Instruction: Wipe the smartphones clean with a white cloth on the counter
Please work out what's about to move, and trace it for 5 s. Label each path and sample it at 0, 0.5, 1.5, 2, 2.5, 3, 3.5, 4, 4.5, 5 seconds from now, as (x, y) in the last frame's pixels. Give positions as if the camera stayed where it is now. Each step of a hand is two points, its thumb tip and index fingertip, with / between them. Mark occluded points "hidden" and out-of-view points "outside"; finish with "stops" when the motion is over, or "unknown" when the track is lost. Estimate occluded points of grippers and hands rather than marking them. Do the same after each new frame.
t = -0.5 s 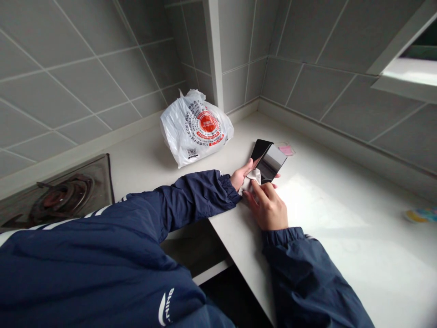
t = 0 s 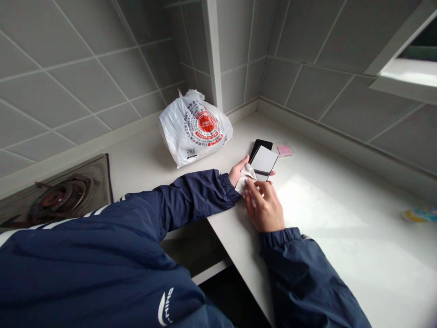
white smartphone with black screen: (259, 169) (265, 171) (265, 176) (263, 175) (265, 174) (269, 177) (268, 175) (267, 173) (264, 181) (265, 175)
white cloth: (246, 179) (249, 172) (285, 164) (253, 176) (258, 174) (265, 168) (248, 180) (259, 171) (291, 168) (265, 170)
left hand: (249, 158)/(274, 171) (248, 158)/(270, 166) (258, 168)/(276, 177) (249, 159)/(271, 169) stops
right hand: (247, 193)/(247, 180) (242, 194)/(246, 176) (267, 185)/(280, 167) (254, 190)/(252, 182) (249, 191)/(251, 178) (248, 190)/(257, 170) (243, 198)/(240, 186) (249, 190)/(250, 176) (270, 187)/(286, 168) (260, 189)/(258, 176)

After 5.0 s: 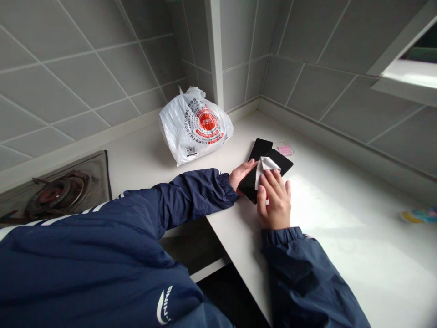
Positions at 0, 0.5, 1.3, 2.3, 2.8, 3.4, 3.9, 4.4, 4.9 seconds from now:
white smartphone with black screen: (266, 175) (264, 169) hidden (266, 179) (267, 188) (267, 181) (266, 172) (259, 168) (260, 167)
white cloth: (266, 169) (251, 180) (250, 173) (285, 164) (283, 157) (283, 169) (259, 165) (247, 177) (249, 175)
right hand: (260, 188)/(259, 175) (247, 195)/(242, 189) (238, 196)/(241, 177) (259, 185)/(278, 166) (256, 183)/(273, 162) (268, 182)/(292, 163) (248, 188)/(250, 169) (243, 193)/(236, 185) (246, 190)/(244, 183)

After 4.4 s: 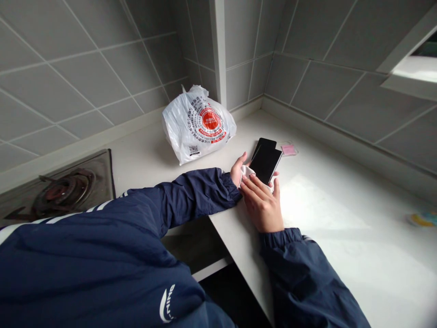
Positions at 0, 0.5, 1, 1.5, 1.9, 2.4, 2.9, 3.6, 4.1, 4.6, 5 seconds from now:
left hand: (246, 153)/(274, 167) (245, 153)/(271, 170) (248, 157)/(273, 169) (248, 157)/(269, 169) (247, 155)/(274, 162) (250, 157)/(264, 171) (251, 157)/(261, 169) (251, 157)/(273, 164) (253, 160)/(274, 162) (251, 159)/(271, 162) (252, 158)/(275, 160)
right hand: (246, 192)/(239, 185) (249, 190)/(247, 182) (249, 189)/(250, 184) (248, 191)/(249, 182) (252, 189)/(251, 184) (248, 191)/(249, 184) (247, 190)/(247, 181) (248, 189)/(253, 178) (247, 189)/(250, 175) (250, 189)/(252, 178) (255, 192)/(252, 180)

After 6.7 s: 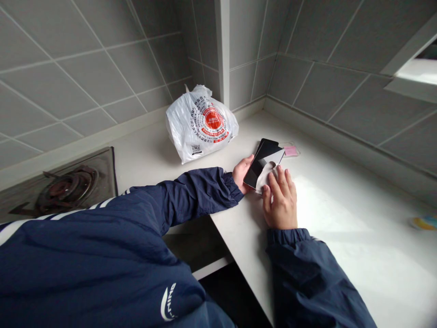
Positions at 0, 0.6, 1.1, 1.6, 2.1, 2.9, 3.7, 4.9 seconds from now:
white smartphone with black screen: (265, 167) (266, 168) (267, 164) (273, 169) (274, 177) (267, 168) (266, 164) (265, 160)
white cloth: (266, 176) (258, 176) (257, 173) (272, 168) (296, 168) (253, 176) (276, 178) (265, 192)
left hand: (254, 157)/(274, 157) (255, 159)/(276, 158) (253, 159)/(278, 161) (258, 160)/(275, 156) (265, 168)/(282, 172) (253, 155)/(272, 164) (255, 158)/(271, 158) (247, 153)/(273, 153)
right hand: (266, 187)/(267, 173) (255, 190)/(254, 178) (251, 189)/(250, 173) (260, 186)/(269, 166) (274, 182)/(300, 164) (248, 193)/(249, 178) (273, 190)/(272, 176) (272, 181)/(267, 179)

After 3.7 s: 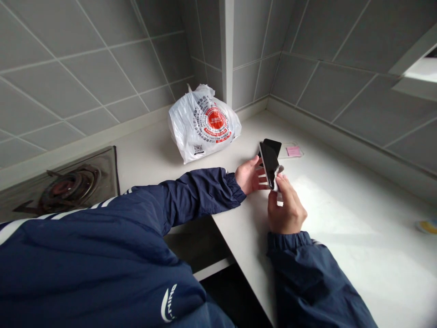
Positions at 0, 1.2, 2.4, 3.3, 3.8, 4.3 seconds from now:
white cloth: (279, 179) (268, 194) (320, 177) (283, 149) (275, 143) (261, 176)
left hand: (258, 159)/(275, 159) (250, 154)/(277, 154) (254, 157)/(283, 175) (254, 158)/(274, 164) (254, 158)/(273, 160) unknown
right hand: (276, 192)/(276, 177) (276, 183)/(270, 181) (333, 166)/(322, 168) (261, 164)/(271, 146) (261, 160)/(268, 141) (253, 197)/(250, 176)

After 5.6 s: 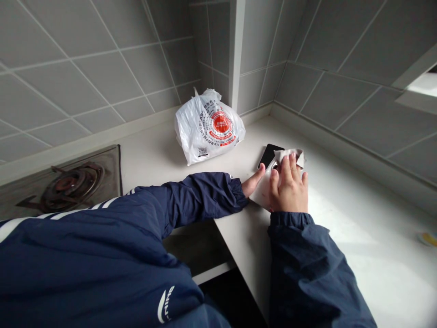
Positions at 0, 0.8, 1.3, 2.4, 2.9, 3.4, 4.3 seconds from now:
white cloth: (288, 159) (262, 189) (268, 170) (271, 189) (269, 187) (261, 187) (271, 185)
right hand: (273, 172)/(283, 154) (246, 209)/(252, 187) (257, 189)/(262, 169) (258, 205)/(262, 190) (252, 204)/(261, 185) (252, 205)/(256, 186) (256, 204)/(265, 183)

